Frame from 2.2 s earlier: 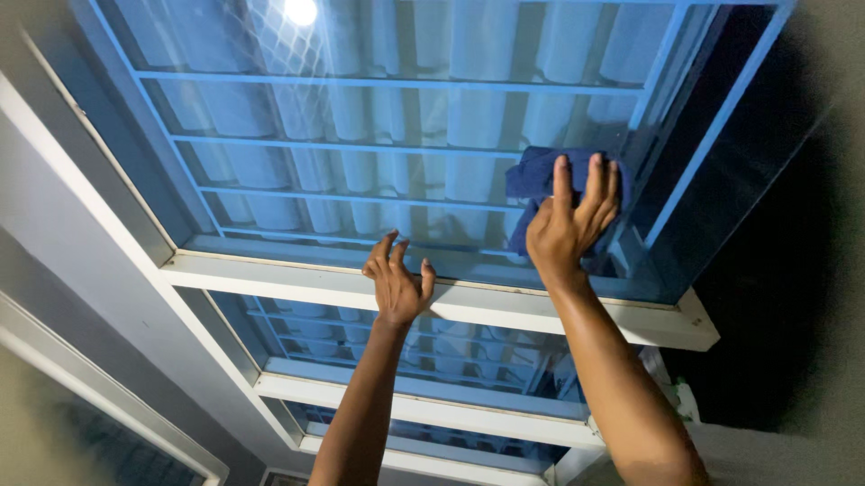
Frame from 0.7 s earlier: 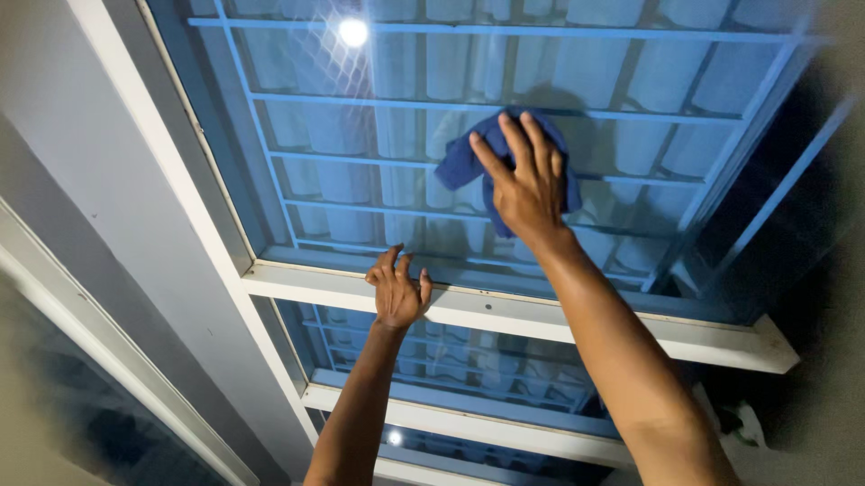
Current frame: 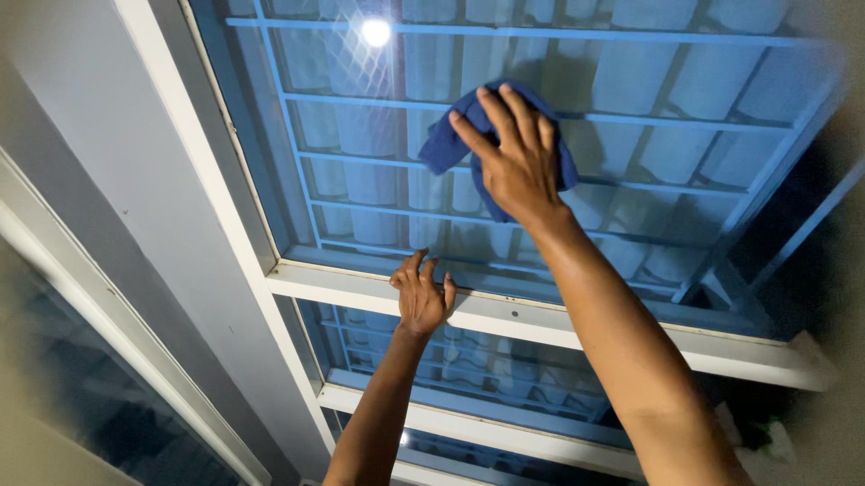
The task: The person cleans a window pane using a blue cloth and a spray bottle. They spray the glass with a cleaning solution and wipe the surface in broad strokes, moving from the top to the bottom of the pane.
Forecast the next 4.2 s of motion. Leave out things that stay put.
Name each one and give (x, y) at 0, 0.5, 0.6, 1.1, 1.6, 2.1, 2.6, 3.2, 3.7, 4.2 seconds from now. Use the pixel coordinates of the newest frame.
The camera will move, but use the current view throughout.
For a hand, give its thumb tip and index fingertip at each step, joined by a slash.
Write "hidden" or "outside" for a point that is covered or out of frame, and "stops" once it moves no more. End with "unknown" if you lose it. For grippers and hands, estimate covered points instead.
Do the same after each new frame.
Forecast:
blue cloth: (500, 146) (500, 186) (498, 185) (502, 123) (490, 204) (439, 204) (393, 190) (372, 178) (398, 152) (397, 195)
left hand: (447, 274)/(433, 256) (481, 266)/(463, 242) (500, 243)/(489, 214) (502, 155)/(517, 114) (490, 205)/(509, 176) (459, 197)/(442, 163) (407, 169)/(390, 141) (391, 164)/(379, 137) (420, 154)/(419, 120) (416, 196)/(413, 163)
right hand: (490, 147)/(460, 118) (500, 210)/(506, 160) (513, 217)/(512, 166) (551, 295)/(543, 295) (558, 295)/(543, 298) (575, 292)/(556, 296) (582, 295)/(564, 298) (589, 299)/(574, 306) (600, 298)/(588, 307) (606, 298)/(597, 308)

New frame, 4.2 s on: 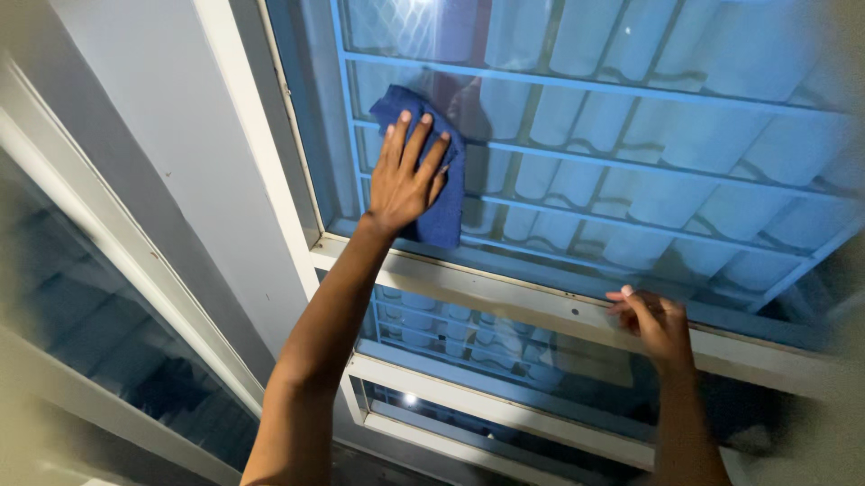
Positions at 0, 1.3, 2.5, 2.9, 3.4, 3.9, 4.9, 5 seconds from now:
blue cloth: (420, 165) (358, 195) (436, 196) (486, 198) (552, 175) (592, 183) (660, 232) (680, 223)
left hand: (439, 168)/(439, 133) (364, 176)/(346, 148) (455, 194)/(457, 163) (506, 197)/(514, 165) (567, 177)/(577, 141) (607, 187)/(625, 149) (686, 232)/(714, 203) (702, 226)/(729, 196)
right hand: (626, 290)/(614, 300) (636, 290)/(618, 299) (641, 292)/(617, 301) (641, 292)/(616, 301) (658, 294)/(624, 302) (734, 311)/(699, 321) (807, 322)/(760, 332) (817, 326)/(772, 336)

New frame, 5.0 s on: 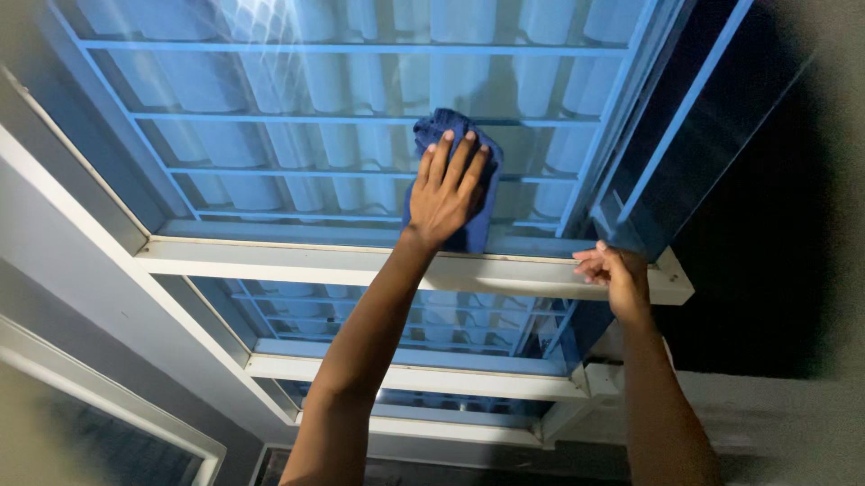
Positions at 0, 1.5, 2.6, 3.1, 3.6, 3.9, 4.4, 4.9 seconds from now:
blue cloth: (457, 178) (574, 168) (630, 172) (632, 140) (623, 182) (617, 211) (618, 192) (599, 193)
left hand: (479, 177)/(484, 146) (592, 172)/(612, 137) (442, 237)/(435, 216) (423, 245)/(407, 226) (421, 242)/(401, 225) stops
right hand: (600, 244)/(577, 260) (632, 298)/(607, 293) (622, 168)/(627, 142) (610, 142)/(636, 108) (610, 183)/(644, 154) (598, 207)/(652, 182) (597, 200)/(634, 168) (587, 203)/(610, 170)

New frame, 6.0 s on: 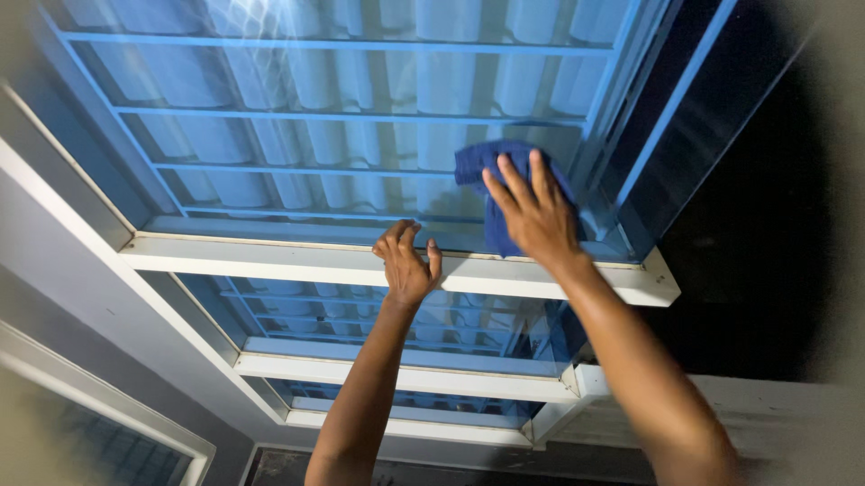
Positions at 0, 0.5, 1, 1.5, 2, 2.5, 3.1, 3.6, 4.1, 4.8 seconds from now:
blue cloth: (516, 192) (506, 214) (559, 235) (606, 242) (578, 235) (524, 225) (462, 224) (407, 229) (408, 234) (333, 223)
left hand: (431, 240)/(416, 223) (433, 242)/(422, 224) (439, 244)/(425, 226) (437, 244)/(424, 226) (405, 248)/(390, 228) (334, 281)/(316, 264) (313, 303)/(295, 289) (360, 294)/(333, 277) (420, 263)/(399, 220) (336, 227)/(301, 205)
right hand: (511, 198)/(495, 172) (494, 224)/(485, 192) (543, 237)/(604, 216) (596, 232)/(657, 232) (559, 229)/(619, 227) (501, 235)/(538, 202) (475, 239)/(436, 217) (421, 241)/(386, 221) (424, 261)/(415, 228) (460, 254)/(455, 252)

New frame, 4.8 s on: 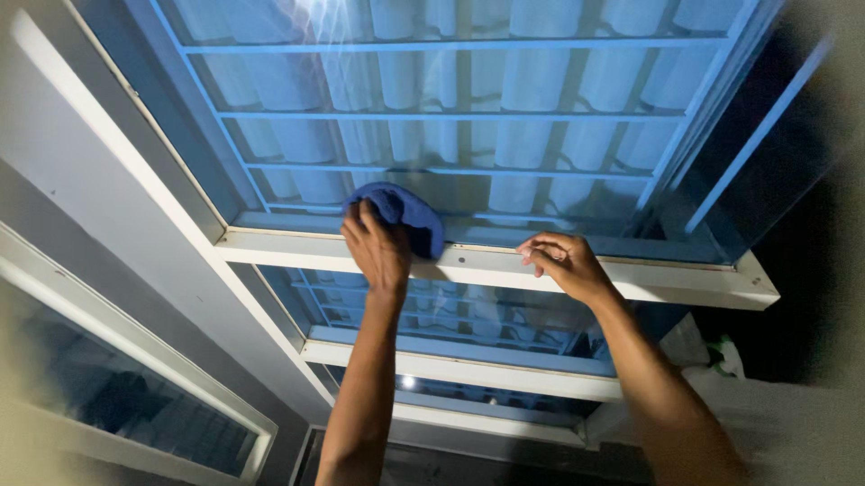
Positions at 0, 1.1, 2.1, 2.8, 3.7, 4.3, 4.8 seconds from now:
blue cloth: (397, 220) (346, 235) (314, 210) (286, 195) (296, 215) (264, 197) (226, 140)
left hand: (399, 224)/(368, 201) (353, 240)/(317, 209) (327, 217)/(290, 184) (291, 207)/(257, 167) (311, 216)/(261, 186) (268, 199)/(233, 160) (243, 138)/(190, 93)
right hand: (526, 255)/(519, 253) (599, 320)/(573, 301) (418, 241)/(412, 235) (420, 235)/(413, 242) (396, 231)/(384, 237) (398, 232)/(386, 237) (403, 235)/(390, 239)

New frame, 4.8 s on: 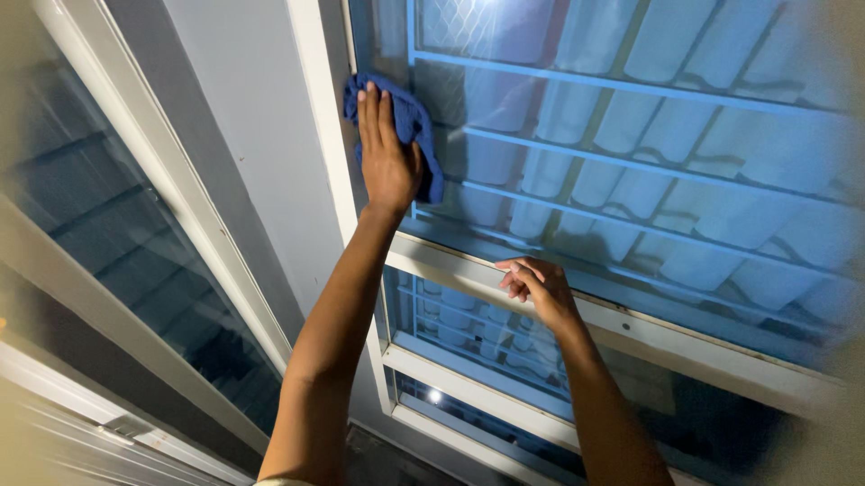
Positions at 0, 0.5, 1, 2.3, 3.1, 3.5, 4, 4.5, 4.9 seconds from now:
blue cloth: (395, 135) (407, 52) (395, 39) (359, 15) (336, 77) (350, 202) (354, 222) (364, 222) (426, 257)
left hand: (406, 137)/(384, 89) (415, 45)/outside (396, 50)/outside (368, 20)/outside (342, 83)/(341, 35) (349, 204)/(364, 174) (356, 235)/(365, 210) (374, 243)/(378, 220) (437, 270)/(436, 240)
right hand: (517, 265)/(500, 265) (518, 266)/(502, 270) (523, 267)/(506, 268) (520, 265)/(504, 266) (510, 262)/(496, 263) (513, 259)/(498, 256) (514, 261)/(498, 259) (518, 260)/(502, 258) (537, 254)/(516, 255)

